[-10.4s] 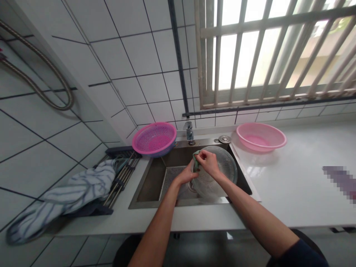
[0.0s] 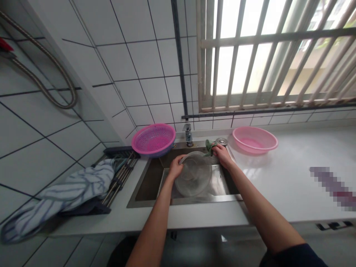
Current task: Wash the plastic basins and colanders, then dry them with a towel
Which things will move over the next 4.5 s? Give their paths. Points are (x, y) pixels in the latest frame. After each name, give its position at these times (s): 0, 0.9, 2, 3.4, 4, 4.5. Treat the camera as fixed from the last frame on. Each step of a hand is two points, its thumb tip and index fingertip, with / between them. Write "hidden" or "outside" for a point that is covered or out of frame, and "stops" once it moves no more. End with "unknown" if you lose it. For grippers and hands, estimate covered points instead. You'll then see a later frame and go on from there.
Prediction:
green scouring cloth: (210, 147) (194, 161) (197, 160) (194, 160) (196, 158) (196, 157)
left hand: (184, 166)/(189, 156) (190, 165)/(194, 162) (192, 162)/(193, 161) stops
right hand: (212, 148)/(210, 148) (197, 162)/(196, 161) (198, 161)/(197, 160) (196, 161)/(195, 160) (199, 159)/(198, 158) (199, 159)/(199, 158)

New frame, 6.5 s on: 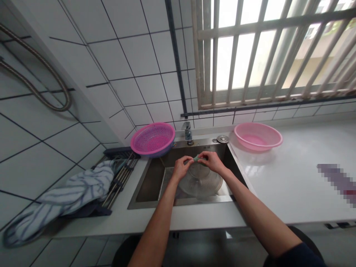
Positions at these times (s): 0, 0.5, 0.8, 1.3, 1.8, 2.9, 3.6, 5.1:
clear plastic basin: (200, 177) (198, 176) (201, 176) (197, 171) (201, 177) (196, 168) stops
green scouring cloth: (196, 159) (198, 161) (197, 157) (202, 154) (197, 161) (197, 157) (200, 153) (195, 155)
left hand: (192, 160)/(192, 160) (191, 160)/(191, 160) (192, 160)/(191, 161) (184, 157)/(183, 155) (194, 161)/(194, 162) (191, 159)/(191, 159) (185, 156)/(184, 154) (190, 158)/(190, 159)
right hand: (199, 160)/(199, 158) (198, 160)/(197, 158) (200, 159)/(199, 157) (204, 154)/(203, 152) (197, 161)/(197, 160) (199, 160)/(199, 159) (203, 154)/(203, 153) (199, 158)/(199, 159)

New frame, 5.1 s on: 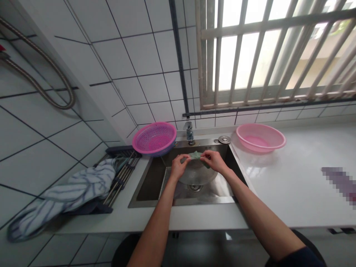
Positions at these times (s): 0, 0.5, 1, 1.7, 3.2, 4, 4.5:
green scouring cloth: (196, 156) (197, 158) (198, 159) (200, 155) (211, 148) (205, 154) (201, 155)
right hand: (200, 159)/(200, 159) (199, 161)/(199, 163) (198, 161)/(199, 163) (204, 156)/(203, 156) (210, 147)/(211, 144) (209, 149)/(208, 149) (203, 152)/(202, 155)

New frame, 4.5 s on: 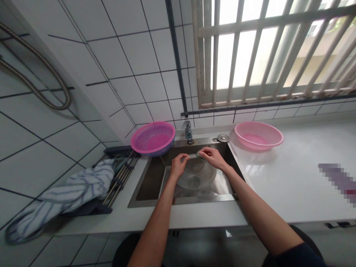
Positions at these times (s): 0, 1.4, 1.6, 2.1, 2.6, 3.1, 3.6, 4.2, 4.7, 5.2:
clear plastic basin: (196, 172) (194, 167) (196, 167) (199, 173) (195, 166) (194, 168) (193, 161) (192, 171) (194, 172) (194, 174)
green scouring cloth: (199, 154) (201, 150) (206, 150) (197, 157) (199, 154) (200, 152) (193, 156) (200, 153) (197, 161) (200, 159)
left hand: (189, 157)/(189, 158) (183, 154)/(183, 155) (181, 154)/(180, 154) (191, 160)/(190, 160) (187, 156)/(186, 157) (183, 155)/(183, 156) (180, 152)/(185, 157) (186, 157)/(189, 157) (190, 156)/(191, 164) (189, 157)/(189, 165)
right hand: (201, 151)/(201, 154) (204, 156)/(204, 154) (206, 153)/(206, 151) (201, 160)/(199, 158) (204, 157)/(202, 155) (203, 157)/(204, 156) (195, 161)/(195, 161) (200, 154)/(199, 153) (197, 160)/(195, 158) (201, 160)/(196, 158)

